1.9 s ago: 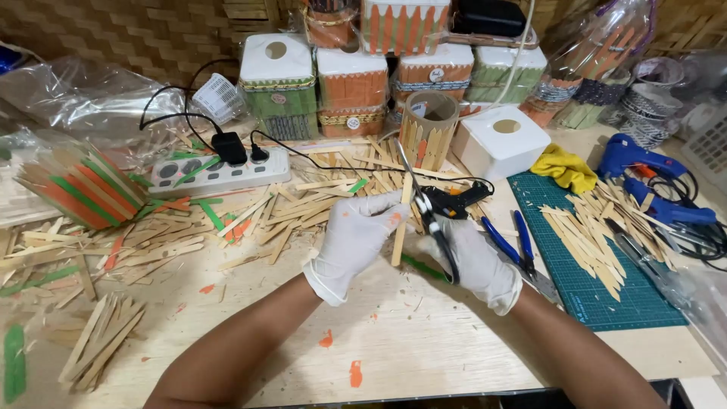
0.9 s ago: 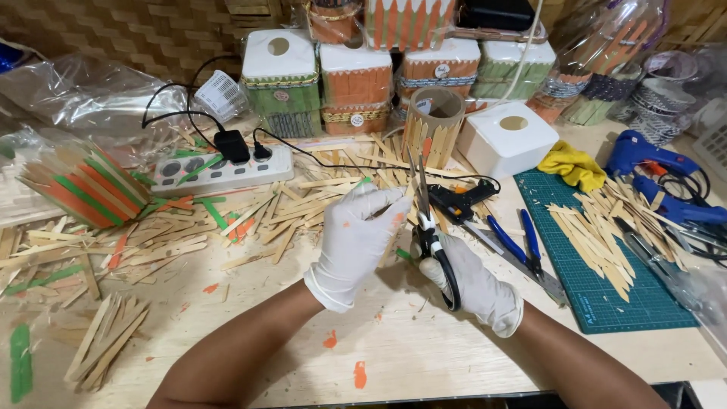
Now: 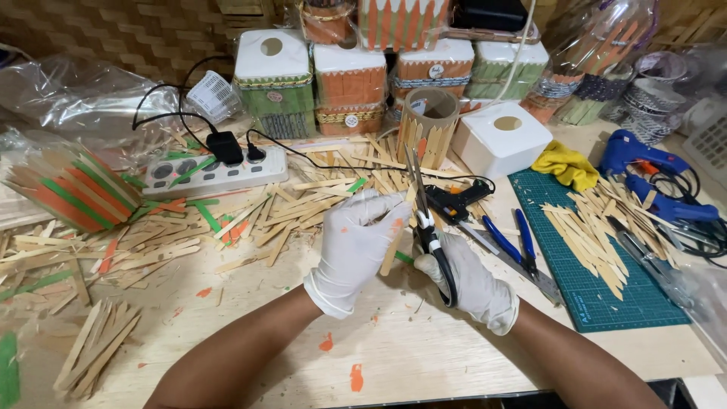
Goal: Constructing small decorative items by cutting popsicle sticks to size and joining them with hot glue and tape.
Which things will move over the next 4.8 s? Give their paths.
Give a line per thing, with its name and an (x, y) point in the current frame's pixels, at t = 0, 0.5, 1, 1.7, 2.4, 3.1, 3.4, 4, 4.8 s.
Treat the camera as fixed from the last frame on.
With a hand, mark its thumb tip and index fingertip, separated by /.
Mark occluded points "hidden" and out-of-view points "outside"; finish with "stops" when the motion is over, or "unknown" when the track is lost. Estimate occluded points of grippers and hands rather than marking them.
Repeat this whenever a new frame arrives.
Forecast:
black and white scissors: (425, 220) (425, 210) (461, 199) (464, 202) (428, 218) (428, 218) (429, 218) (425, 221) (428, 224)
plain wooden popsicle stick: (398, 232) (403, 203) (410, 236) (385, 192) (397, 224) (400, 229) (402, 230) (380, 213) (403, 235)
left hand: (409, 211)/(403, 198) (403, 209)/(405, 198) (410, 240)/(417, 235) (387, 183)/(399, 172) (403, 220)/(404, 197) (403, 222)/(406, 199) (404, 223)/(406, 200) (381, 183)/(393, 188) (416, 221)/(405, 202)
right hand: (407, 256)/(422, 260) (406, 247)/(424, 262) (416, 234)/(427, 226) (422, 230)/(425, 222) (428, 230)/(433, 238) (404, 236)/(423, 250) (401, 240)/(426, 256) (398, 264)/(411, 272) (402, 261)/(412, 257)

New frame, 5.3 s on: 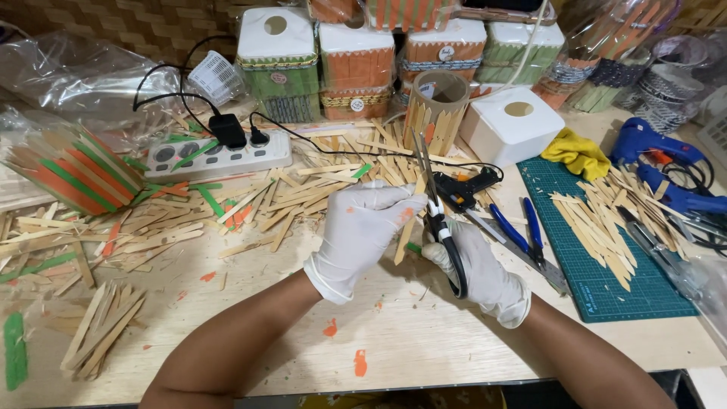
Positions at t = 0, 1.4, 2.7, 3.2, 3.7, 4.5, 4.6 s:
black and white scissors: (435, 210) (481, 176) (430, 210) (412, 231) (410, 229) (400, 236) (401, 236)
plain wooden popsicle stick: (410, 222) (404, 237) (343, 145) (378, 190) (381, 191) (379, 197) (379, 197)
left hand: (426, 208)/(415, 189) (394, 258)/(398, 258) (326, 177)/(324, 165) (360, 207)/(357, 201) (327, 174)/(361, 186) (370, 215)/(369, 205) (370, 216)/(370, 205)
right hand: (419, 243)/(430, 248) (464, 191)/(453, 200) (414, 250)/(426, 250) (395, 276)/(426, 276) (389, 271)/(411, 271) (391, 278)/(415, 275) (389, 278)/(413, 275)

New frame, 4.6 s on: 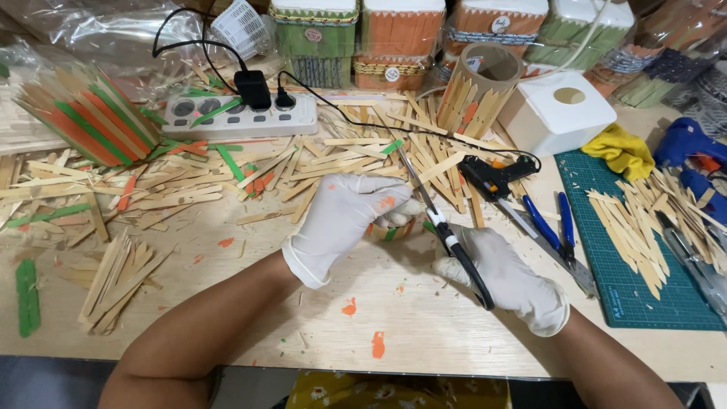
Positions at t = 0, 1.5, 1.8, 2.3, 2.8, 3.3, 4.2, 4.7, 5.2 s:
black and white scissors: (437, 220) (435, 223) (438, 230) (475, 302) (470, 302) (471, 304) (488, 191) (476, 189) (476, 193)
plain wooden popsicle stick: (423, 177) (425, 184) (428, 191) (461, 261) (454, 266) (450, 275) (480, 162) (468, 148) (470, 153)
left hand: (411, 196)/(410, 185) (413, 203)/(415, 193) (414, 213)/(417, 200) (452, 273)/(454, 284) (442, 277)/(449, 287) (446, 278)/(450, 294) (484, 181)/(476, 157) (469, 163)/(457, 147) (474, 168)/(461, 156)
right hand: (422, 264)/(446, 263) (423, 267)/(442, 265) (433, 273)/(439, 272) (484, 335)/(463, 333) (477, 343)/(490, 359) (483, 310)/(488, 348) (464, 247)/(461, 227) (468, 243)/(466, 228) (461, 242)/(472, 239)

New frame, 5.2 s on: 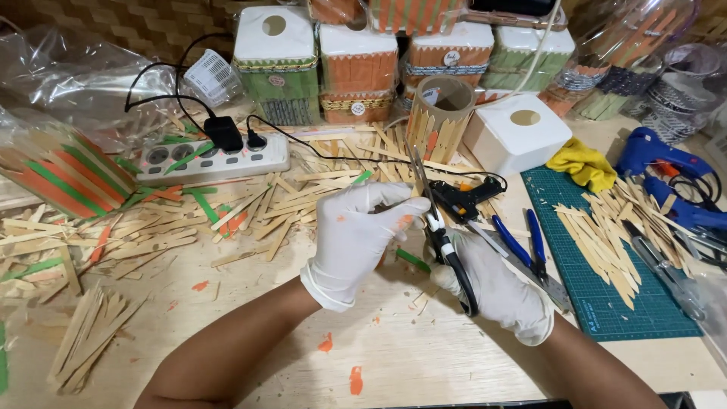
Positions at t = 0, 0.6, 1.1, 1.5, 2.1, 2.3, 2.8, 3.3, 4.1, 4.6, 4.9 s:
black and white scissors: (436, 224) (436, 225) (452, 197) (447, 206) (437, 235) (436, 233) (435, 230) (491, 182) (482, 179) (501, 167) (501, 171)
plain wooden popsicle stick: (417, 191) (411, 194) (403, 184) (390, 178) (428, 203) (425, 202) (420, 201) hidden hidden (389, 309) (389, 309)
short pointed popsicle stick piece: (420, 300) (420, 300) (420, 300) (420, 300) (420, 300) (420, 300) (420, 300) hidden hidden (447, 255) (431, 220)
left hand: (421, 205)/(410, 194) (421, 207)/(410, 197) (400, 192)/(410, 186) (390, 174)/(399, 168) (428, 217)/(424, 216) (424, 211)/(419, 212) (418, 212)/(415, 210) (426, 293)/(426, 284) (420, 277)/(415, 286) (437, 274)/(448, 243) (413, 218)/(411, 206)
right hand: (424, 274)/(438, 268) (418, 267)/(438, 261) (434, 231)/(438, 252) (433, 245)/(432, 252) (407, 276)/(415, 248) (409, 271)/(417, 254) (413, 263)/(426, 263) (457, 204)/(469, 214) (452, 211)/(471, 212) (472, 196)/(477, 212) (450, 205)/(446, 219)

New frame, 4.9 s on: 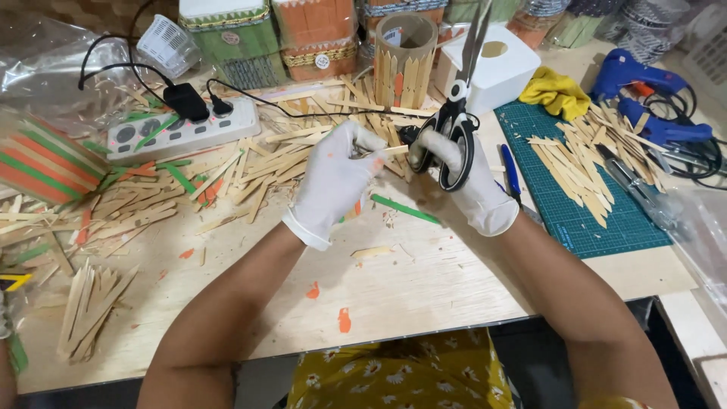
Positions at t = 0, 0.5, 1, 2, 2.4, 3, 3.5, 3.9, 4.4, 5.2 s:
black and white scissors: (458, 94) (458, 109) (414, 141) (400, 157) (399, 155) (400, 155) (404, 147) (424, 122) (407, 149) (401, 164)
short pointed popsicle stick piece: (392, 151) (399, 174) (379, 135) (373, 125) (373, 123) (374, 125) (375, 119) (363, 128) (361, 125) (377, 131)
left hand: (378, 154)/(375, 143) (384, 152)/(400, 163) (385, 147)/(379, 138) (374, 143)/(360, 122) (379, 142)/(362, 119) (379, 145)/(365, 120) (378, 139)/(368, 119) (362, 133)/(375, 126) (362, 121)/(367, 124) (373, 143)/(369, 135)
right hand: (412, 137)/(412, 152) (399, 163)/(413, 145) (384, 186)/(394, 190) (387, 200)/(408, 200) (387, 197)/(406, 202) (385, 194)/(407, 200) (391, 182)/(411, 193) (402, 158)/(402, 181) (394, 181)/(398, 190) (376, 203)/(392, 202)

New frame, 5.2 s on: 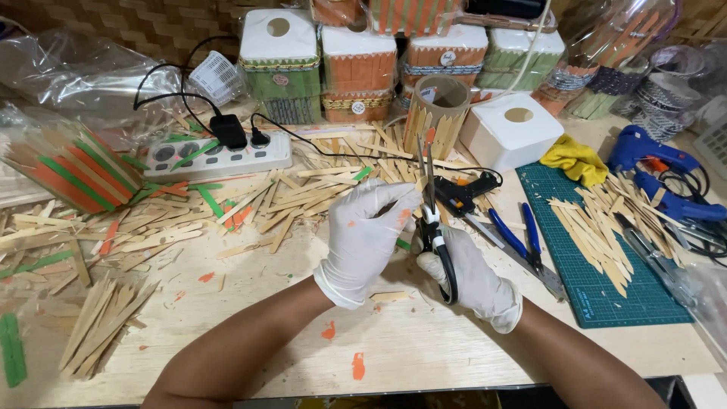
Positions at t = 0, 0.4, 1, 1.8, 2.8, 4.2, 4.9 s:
black and white scissors: (432, 216) (431, 215) (428, 213) (436, 180) (493, 274) (490, 266) (490, 266)
short pointed popsicle stick piece: (418, 185) (416, 186) (410, 190) hidden (337, 247) (380, 157) (384, 168)
small black hot glue gun: (463, 192) (463, 192) (463, 192) (463, 192) (463, 192) (461, 156) (433, 171)
left hand: (416, 197)/(413, 189) (415, 196)/(414, 189) (410, 197)/(408, 186) (370, 302)/(366, 302) (312, 252)/(339, 243) (380, 173)/(372, 161) (381, 178)/(379, 170)
right hand: (405, 252)/(418, 251) (408, 248)/(420, 252) (399, 234)/(416, 248) (438, 229)/(453, 212) (516, 306)/(515, 272) (469, 175)/(470, 160) (422, 189)/(427, 180)

